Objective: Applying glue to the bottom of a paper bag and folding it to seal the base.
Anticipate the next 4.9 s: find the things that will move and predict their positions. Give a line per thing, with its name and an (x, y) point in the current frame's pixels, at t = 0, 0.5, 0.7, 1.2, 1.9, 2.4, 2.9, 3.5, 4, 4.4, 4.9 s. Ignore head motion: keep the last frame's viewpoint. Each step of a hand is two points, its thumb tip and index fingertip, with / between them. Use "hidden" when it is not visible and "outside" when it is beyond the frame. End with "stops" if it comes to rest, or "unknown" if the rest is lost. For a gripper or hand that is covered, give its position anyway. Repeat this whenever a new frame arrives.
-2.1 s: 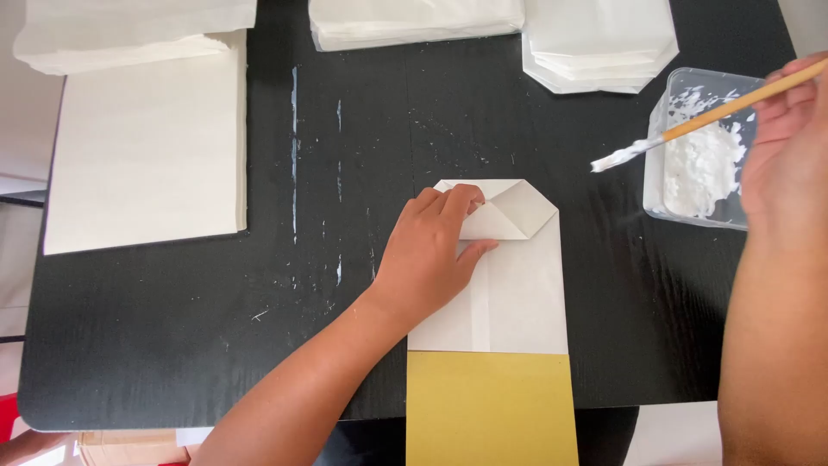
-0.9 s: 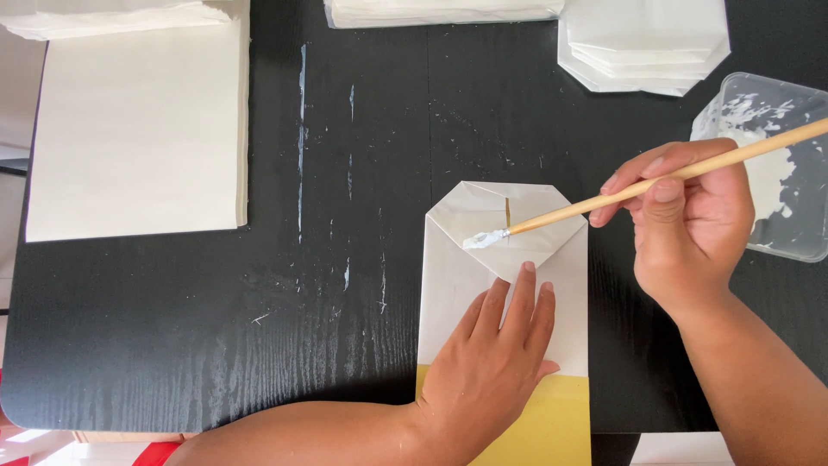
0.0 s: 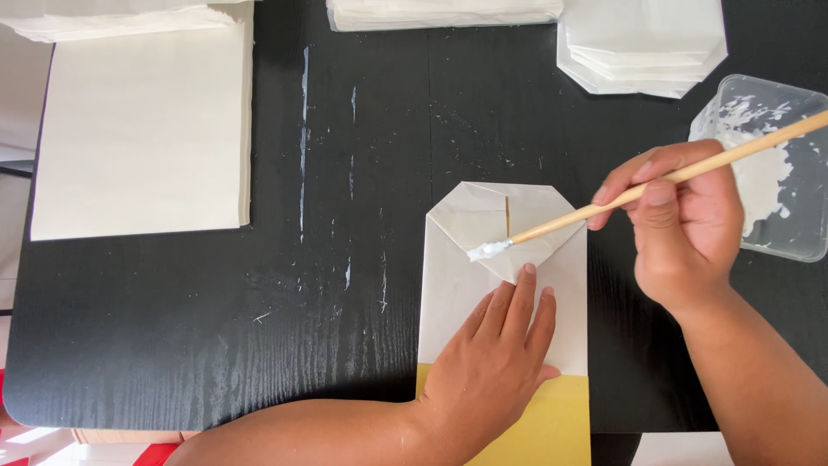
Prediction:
wooden-handled glue brush: (649, 188) (653, 196) (648, 196) (657, 208) (657, 222) (666, 231) (670, 233) (667, 216) (655, 220) (688, 181) (684, 177)
left hand: (552, 375)/(546, 294) (557, 379)/(545, 295) (555, 377)/(546, 294) (555, 379)/(544, 294) (559, 383)/(543, 296) (562, 384)/(553, 298) (561, 389)/(566, 298) (564, 381)/(565, 289) (564, 381)/(563, 291) (601, 402)/(531, 388) (494, 254)/(507, 257)
right hand: (651, 183)/(645, 180) (672, 187)/(662, 179) (647, 197)/(641, 188) (656, 208)/(647, 199) (659, 221)/(654, 211) (680, 229)/(675, 216) (707, 224)/(705, 210) (740, 196)/(739, 185) (654, 219)/(648, 210) (796, 132)/(779, 129) (745, 118)/(736, 137)

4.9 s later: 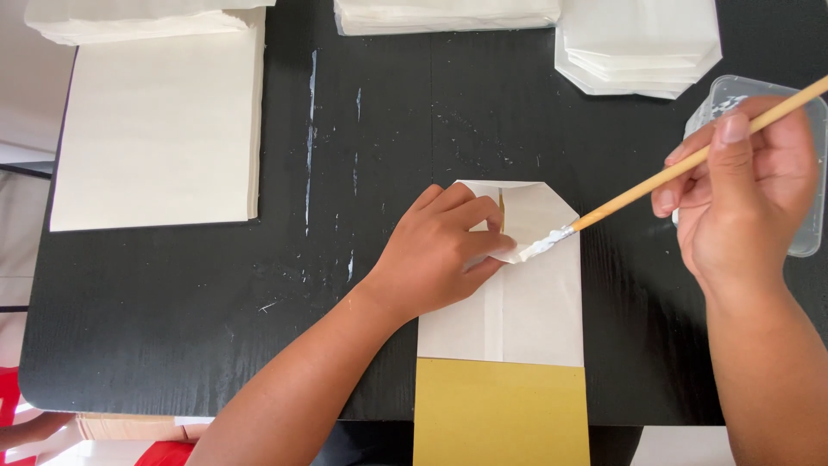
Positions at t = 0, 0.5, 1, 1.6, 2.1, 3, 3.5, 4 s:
wooden-handled glue brush: (675, 170) (667, 165) (670, 165) (685, 149) (691, 149) (702, 150) (691, 157) (703, 150)
left hand: (494, 246)/(506, 248) (501, 255)/(504, 260) (505, 265)/(509, 257) (505, 259)/(504, 257) (504, 264)/(508, 256) (504, 264)/(503, 260) (495, 263)/(508, 250) (501, 267)/(506, 252)
right hand: (731, 112)/(724, 131) (677, 132)/(677, 143) (677, 137)/(678, 146) (671, 131)/(673, 146) (678, 130)/(681, 144) (683, 134)/(693, 141) (666, 152)/(672, 153) (678, 139)/(685, 145)

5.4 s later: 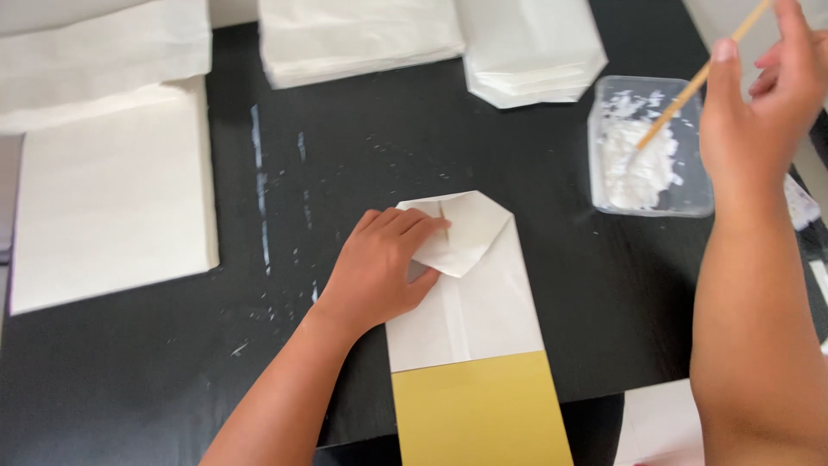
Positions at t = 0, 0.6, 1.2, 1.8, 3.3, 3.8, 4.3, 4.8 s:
wooden-handled glue brush: (700, 79) (635, 128) stops
left hand: (431, 266)/(445, 227) (422, 253)/(430, 217) (409, 254)/(421, 210) (403, 271)/(412, 253) (432, 257)/(425, 214) (455, 271)/(429, 208) (446, 269)/(425, 209) (428, 275)/(398, 206)
right hand: (730, 45)/outside (464, 260)/(447, 201) (460, 253)/(445, 219) (456, 253)/(439, 250) (451, 239)/(437, 213) (474, 241)/(460, 215) (477, 248)/(470, 229) (476, 244)/(469, 229)

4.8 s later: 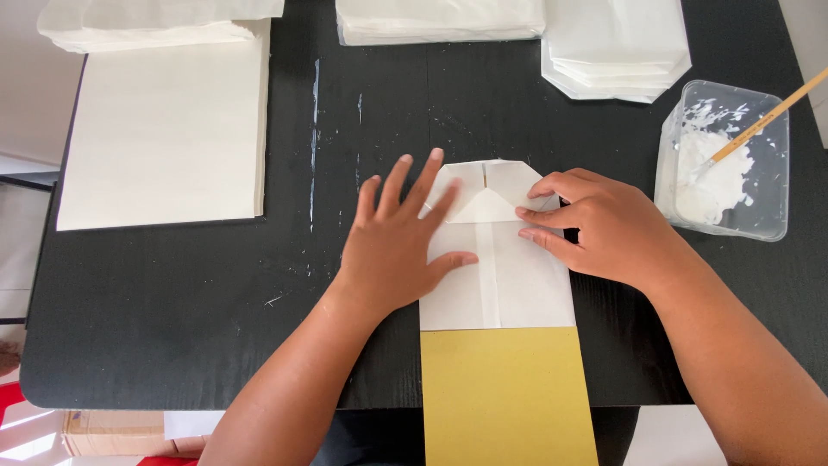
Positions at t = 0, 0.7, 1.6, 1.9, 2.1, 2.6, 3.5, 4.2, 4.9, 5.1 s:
white paper bag with yellow card insert: (498, 309) (490, 306) (485, 300) (483, 298) (484, 299) (485, 299) (481, 297) stops
left hand: (476, 256)/(457, 182) (493, 262)/(487, 188) (486, 246)/(469, 180) (487, 268)/(480, 205) (484, 267)/(479, 204) (498, 272)/(493, 203) (502, 252)/(490, 189) (484, 241)/(476, 184) (483, 260)/(476, 198) (483, 261)/(476, 198)
right hand: (529, 233)/(522, 217) (533, 225)/(520, 214) (536, 214)/(522, 192) (501, 217)/(481, 190) (500, 217)/(487, 180) (503, 215)/(489, 182) (523, 242)/(518, 205) (545, 236)/(528, 184) (515, 247)/(504, 209) (512, 237)/(502, 184)

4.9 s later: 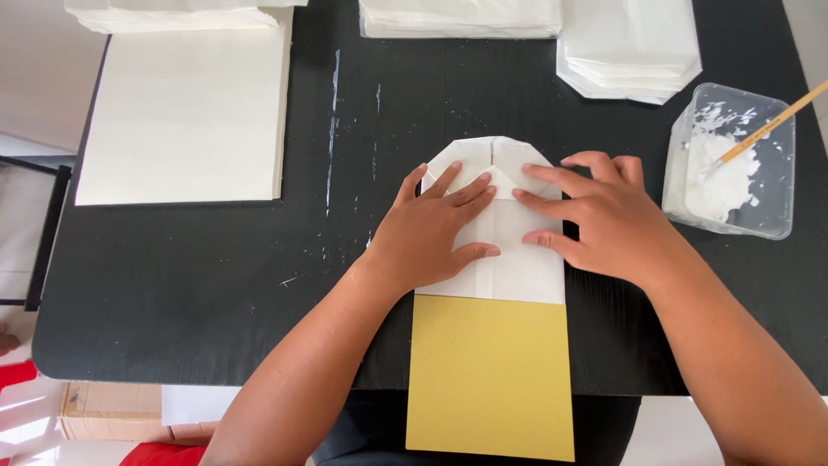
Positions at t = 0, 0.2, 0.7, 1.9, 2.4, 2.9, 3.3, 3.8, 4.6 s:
wooden-handled glue brush: (768, 127) (768, 127) (768, 127) (768, 127) (823, 116) outside outside outside outside
white paper bag with yellow card insert: (490, 283) (490, 283) (497, 287) (504, 293) stops
left hand: (496, 248)/(491, 189) (496, 250)/(491, 189) (461, 226)/(444, 196) (506, 255)/(506, 189) (505, 232)/(512, 190) (510, 215)/(513, 189) (511, 221)/(512, 191) stops
right hand: (528, 237)/(517, 201) (525, 227)/(518, 175) (519, 231)/(514, 207) outside outside outside outside outside outside

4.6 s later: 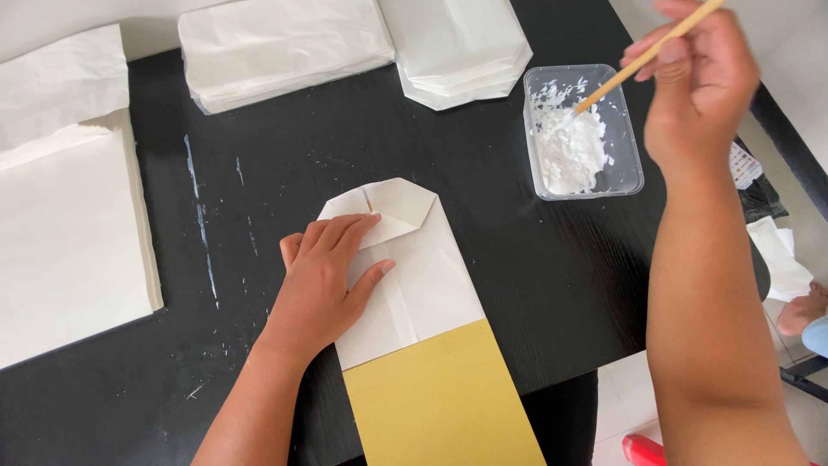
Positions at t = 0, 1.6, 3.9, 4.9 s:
wooden-handled glue brush: (642, 61) (674, 47) (577, 88) (440, 143)
left hand: (385, 262)/(378, 224) (384, 262)/(373, 228) (445, 267)/(397, 204) (451, 282)/(396, 214)
right hand: (672, 38)/(655, 11) (754, 2)/(748, 9) (649, 64)/(636, 66) (446, 129)/(452, 123)

